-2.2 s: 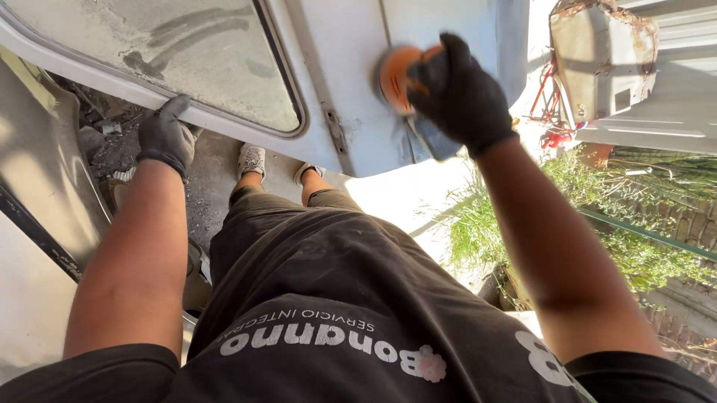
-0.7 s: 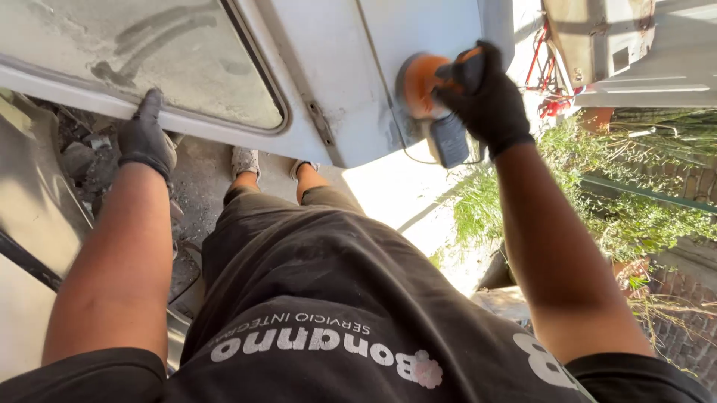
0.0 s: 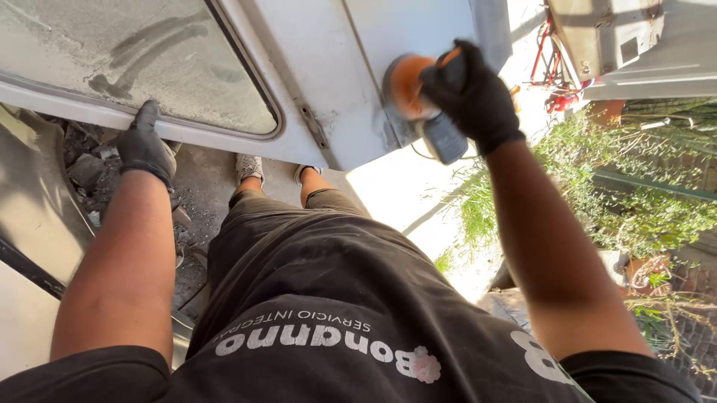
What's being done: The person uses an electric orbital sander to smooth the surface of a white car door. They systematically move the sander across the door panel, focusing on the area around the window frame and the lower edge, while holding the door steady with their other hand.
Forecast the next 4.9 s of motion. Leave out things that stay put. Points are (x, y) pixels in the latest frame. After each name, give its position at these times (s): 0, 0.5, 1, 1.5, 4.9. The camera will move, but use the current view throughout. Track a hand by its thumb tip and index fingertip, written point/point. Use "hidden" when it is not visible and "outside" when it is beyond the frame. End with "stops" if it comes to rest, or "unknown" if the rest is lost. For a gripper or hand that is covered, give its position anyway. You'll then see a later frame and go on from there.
orange and black orbital sander: (426, 94) (437, 87) (484, 54) (482, 27) (439, 58)
left hand: (151, 103)/(141, 105) (151, 107)/(130, 117) (417, 88)/(389, 36) (435, 128)/(408, 90) (443, 57)/(435, 102)
right hand: (424, 85)/(453, 48) (438, 80)/(465, 36) (486, 47)/(491, 20) (477, 27)/(492, 2) outside

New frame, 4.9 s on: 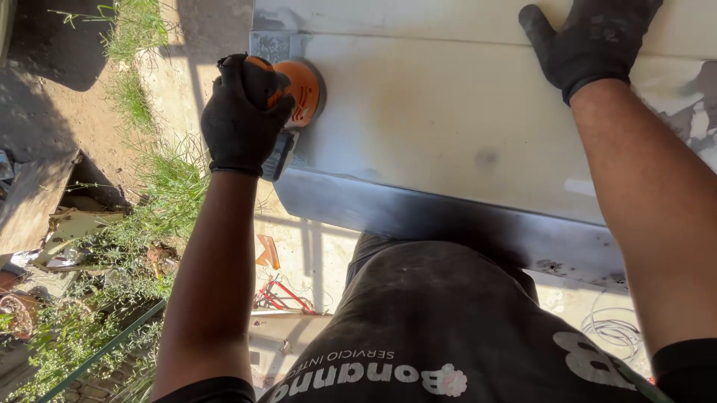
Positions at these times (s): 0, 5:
orange and black orbital sander: (287, 98) (300, 68)
left hand: (285, 103)/(244, 62) (298, 50)/(265, 30)

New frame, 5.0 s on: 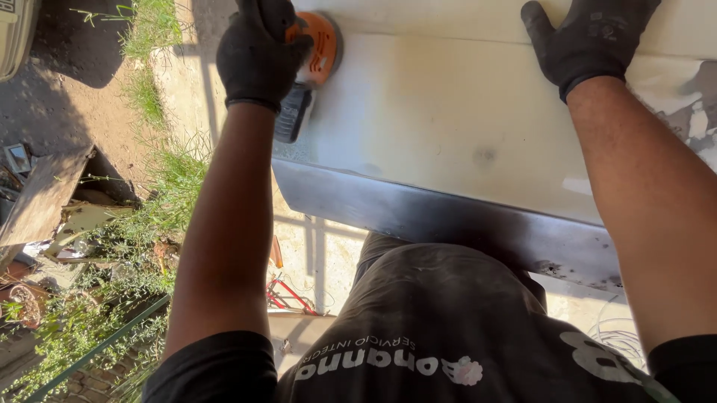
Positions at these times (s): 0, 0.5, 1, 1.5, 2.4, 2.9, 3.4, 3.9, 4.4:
orange and black orbital sander: (304, 58) (306, 52) (319, 66) (319, 59) (319, 53) (326, 52) (323, 52) (350, 80) (296, 75)
left hand: (302, 40)/(270, 19) (304, 35)/(264, 4) (317, 54)/(279, 19) (317, 43)/(277, 8) (317, 32)/outside (326, 37)/outside (327, 38)/(288, 4) (355, 85)/(321, 38) (299, 73)/(258, 36)

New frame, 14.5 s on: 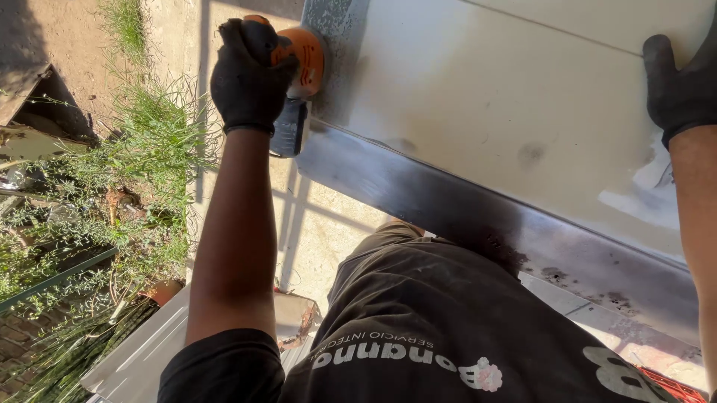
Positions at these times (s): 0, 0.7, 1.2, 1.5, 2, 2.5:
orange and black orbital sander: (291, 73) (312, 70) (307, 36) (297, 3) outside (297, 5)
left hand: (291, 62)/(250, 41) (316, 58)/(270, 24) (304, 17)/outside outside outside outside

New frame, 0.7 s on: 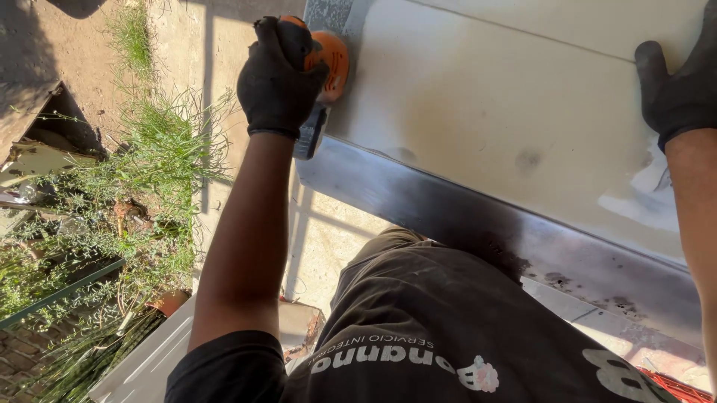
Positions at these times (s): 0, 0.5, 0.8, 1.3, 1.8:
orange and black orbital sander: (315, 75) (310, 43) (300, 10) (300, 4) (300, 12)
left hand: (319, 64)/(273, 31) (306, 24)/outside outside outside outside

